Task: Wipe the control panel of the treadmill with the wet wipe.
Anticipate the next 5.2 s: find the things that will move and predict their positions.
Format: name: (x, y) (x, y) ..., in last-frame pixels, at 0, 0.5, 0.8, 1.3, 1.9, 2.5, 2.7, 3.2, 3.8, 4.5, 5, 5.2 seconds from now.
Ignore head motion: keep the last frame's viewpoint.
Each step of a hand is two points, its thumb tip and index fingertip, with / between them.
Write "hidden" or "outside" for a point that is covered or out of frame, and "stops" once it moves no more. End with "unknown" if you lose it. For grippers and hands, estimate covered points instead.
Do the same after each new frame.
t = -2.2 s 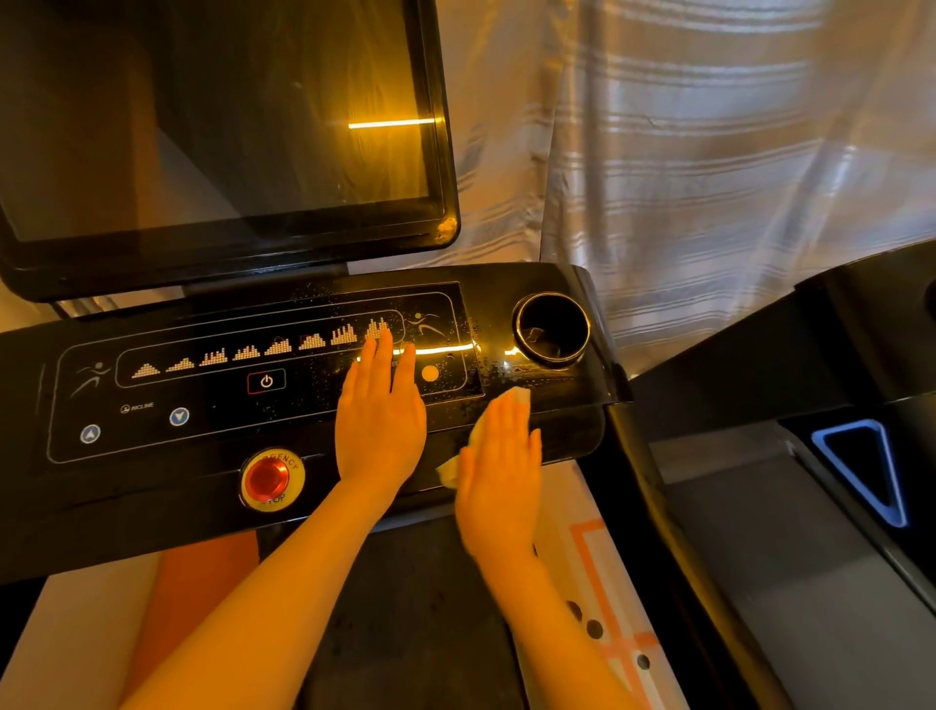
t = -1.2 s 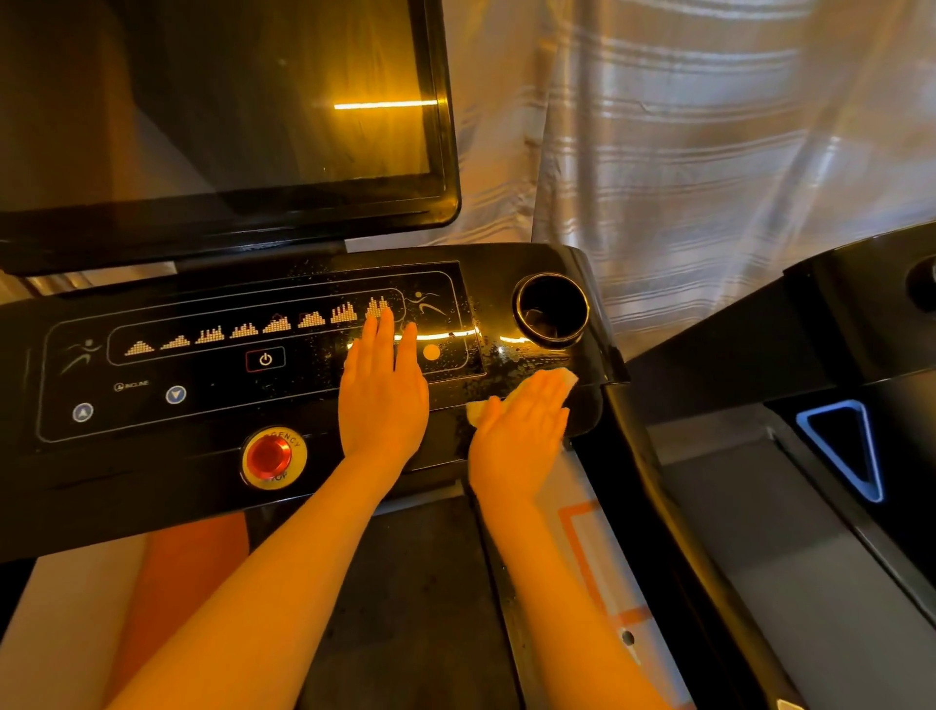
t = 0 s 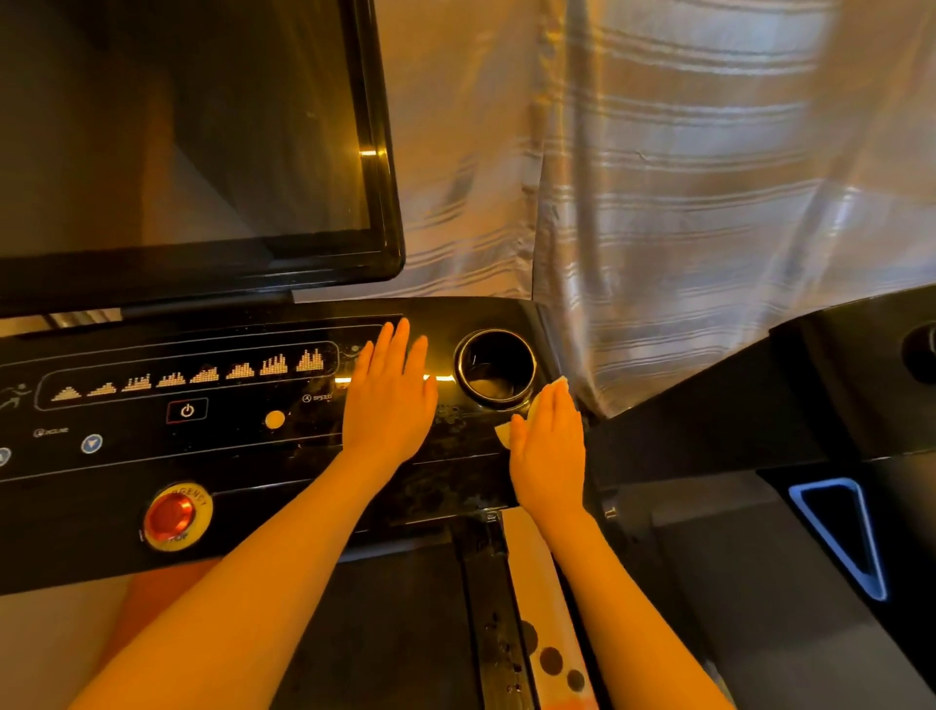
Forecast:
white wet wipe: (534, 414) (541, 395) (542, 397) (545, 375) (549, 335) (537, 309) (529, 319) (507, 312) (493, 306) (459, 301) (449, 316) (441, 340)
left hand: (431, 372)/(417, 332) (427, 376)/(414, 339) (428, 376)/(413, 340) (428, 377)/(413, 341) (428, 380)/(413, 343) (430, 381)/(413, 342) (430, 381)/(413, 342) (429, 382)/(412, 343) (427, 382)/(409, 343) (376, 372)/(361, 338) (356, 388)/(348, 350) (354, 387)/(347, 348)
right hand: (513, 417)/(555, 380) (500, 401)/(555, 356) (508, 415)/(544, 364) (506, 395)/(547, 337) (527, 331)/(541, 313) (522, 315)/(544, 292) (515, 340)/(530, 300) (500, 347)/(504, 304) (475, 341)/(478, 311) (413, 346)/(439, 297) (394, 354)/(415, 310) (391, 377)/(403, 338)

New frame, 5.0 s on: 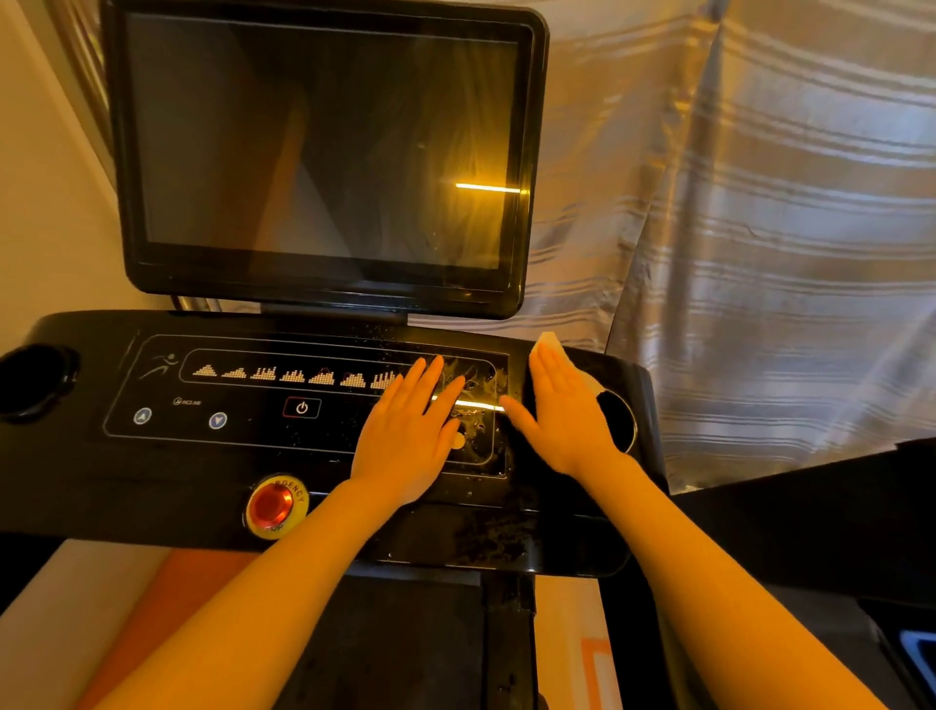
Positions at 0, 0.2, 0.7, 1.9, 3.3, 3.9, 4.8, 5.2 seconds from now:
white wet wipe: (557, 366) (547, 388) (527, 387) (531, 371) (509, 378) (499, 378) (452, 427) (436, 412)
left hand: (454, 418)/(450, 379) (453, 417)/(450, 377) (451, 414)/(452, 373) (448, 416)/(450, 375) (388, 408)/(392, 362) (368, 397)/(377, 361) stops
right hand: (498, 393)/(522, 353) (492, 415)/(507, 379) (522, 419)/(518, 375) (508, 394)/(525, 351) (489, 391)/(515, 346) (486, 385)/(507, 340) (431, 439)/(452, 382) (415, 431)/(432, 376)

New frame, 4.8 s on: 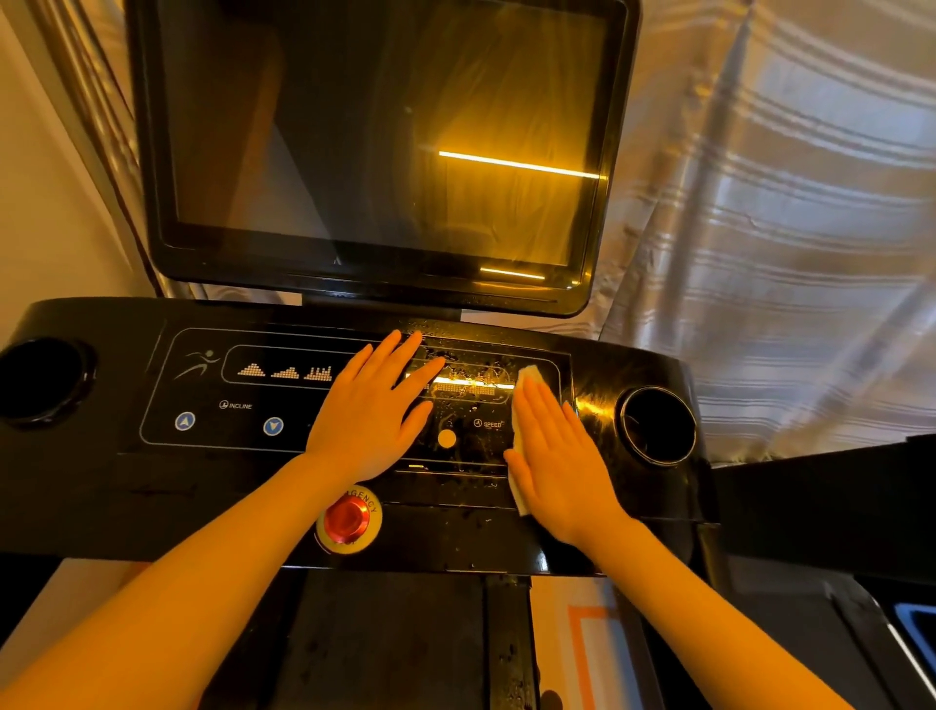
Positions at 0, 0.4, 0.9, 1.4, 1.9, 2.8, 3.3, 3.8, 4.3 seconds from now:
white wet wipe: (524, 432) (505, 416) (497, 380) (494, 378) (528, 467) (448, 486) (448, 518) (402, 543) (382, 541)
left hand: (429, 398)/(432, 360) (429, 398)/(432, 360) (429, 398)/(432, 359) (428, 398)/(431, 360) (426, 399)/(431, 359) (354, 406)/(352, 356) stops
right hand: (505, 445)/(519, 384) (485, 436)/(496, 377) (483, 386)/(499, 333) (479, 382)/(497, 330) (512, 477)/(540, 423) (426, 492)/(476, 441) (422, 514)/(492, 481) (382, 551)/(428, 500) (364, 561)/(395, 500)

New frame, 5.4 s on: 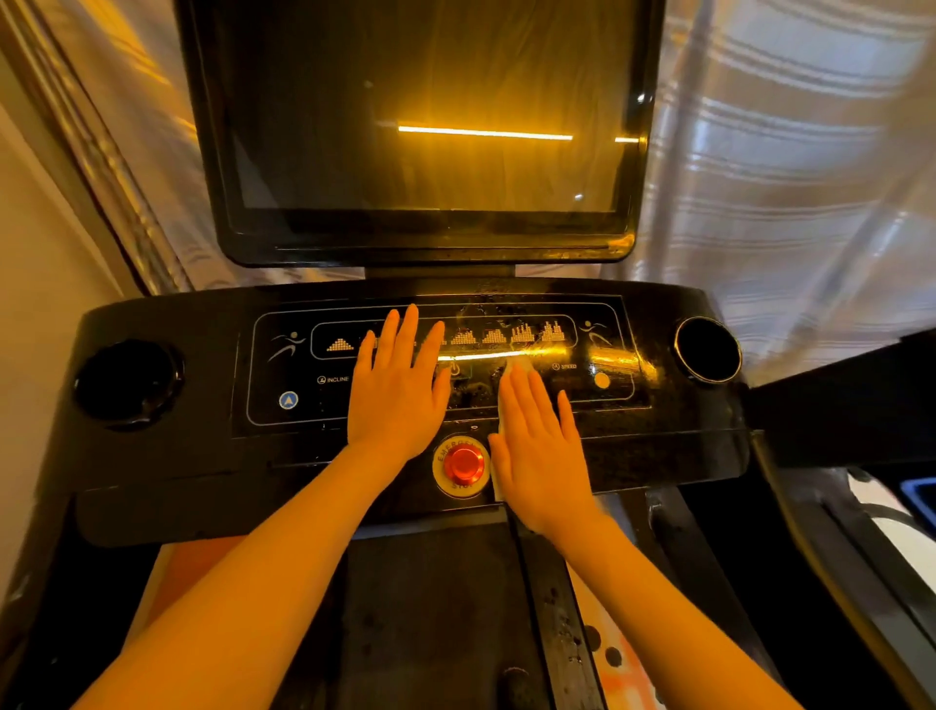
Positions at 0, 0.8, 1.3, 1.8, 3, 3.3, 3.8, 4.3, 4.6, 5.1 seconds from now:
white wet wipe: (509, 417) (515, 364) (497, 353) (480, 324) (486, 399) (469, 348) (464, 342) (473, 332) (486, 331) (438, 375)
left hand: (442, 368)/(431, 322) (443, 367)/(431, 323) (443, 371)/(431, 326) (400, 375)/(394, 329) (400, 372)/(395, 331) (401, 373)/(394, 329) (400, 372)/(395, 331) (403, 366)/(400, 327) (478, 329)/(478, 278) (429, 381)/(424, 324)
right hand: (492, 431)/(507, 377) (498, 368)/(522, 323) (481, 363)/(490, 310) (465, 333)/(473, 279) (479, 414)/(476, 358) (452, 362)/(460, 307) (449, 357)/(455, 302) (491, 339)/(506, 294) (509, 355)/(518, 314) (510, 355)/(521, 314)

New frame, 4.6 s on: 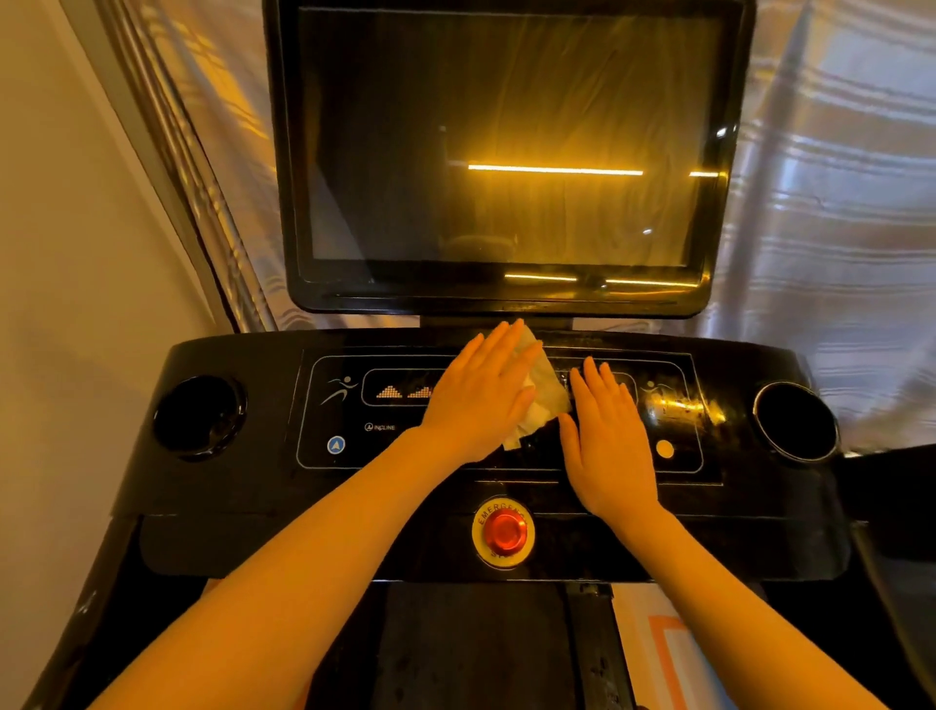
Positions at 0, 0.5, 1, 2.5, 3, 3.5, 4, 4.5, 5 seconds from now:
white wet wipe: (538, 385) (485, 428) (470, 421) (477, 441) (478, 437) (494, 446) (500, 372) (510, 364) (477, 366)
left hand: (529, 384)/(532, 331) (475, 435)/(473, 375) (477, 458)/(487, 423) (454, 469)/(494, 434) (465, 453)/(495, 413) (488, 467)/(515, 433) (494, 392)/(517, 348) (501, 391)/(525, 331) (463, 401)/(488, 338)

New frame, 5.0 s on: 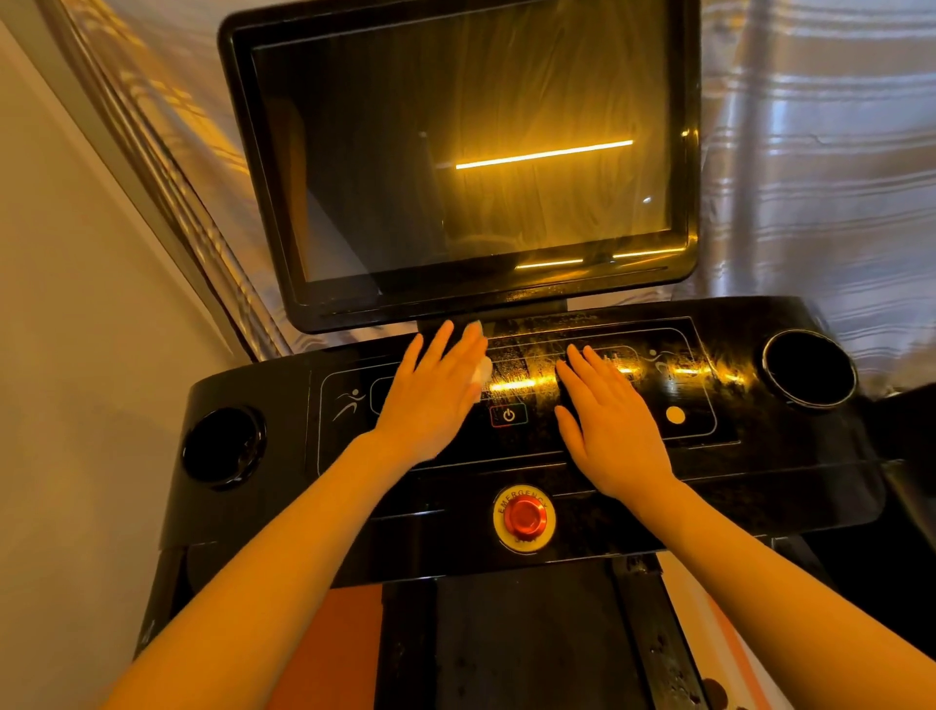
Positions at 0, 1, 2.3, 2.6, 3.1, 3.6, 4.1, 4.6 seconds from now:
white wet wipe: (478, 362) (483, 374) (421, 377) (393, 375) (363, 385) (345, 385) (376, 447) (392, 459)
left hand: (469, 398)/(484, 333) (481, 403)/(483, 340) (427, 407)/(415, 346) (397, 394)/(377, 342) (369, 406)/(346, 354) (352, 404)/(328, 357) (381, 462)/(361, 411) (387, 467)/(387, 438)
right hand: (555, 404)/(561, 363) (556, 405)/(561, 361) (495, 407)/(503, 362) stops

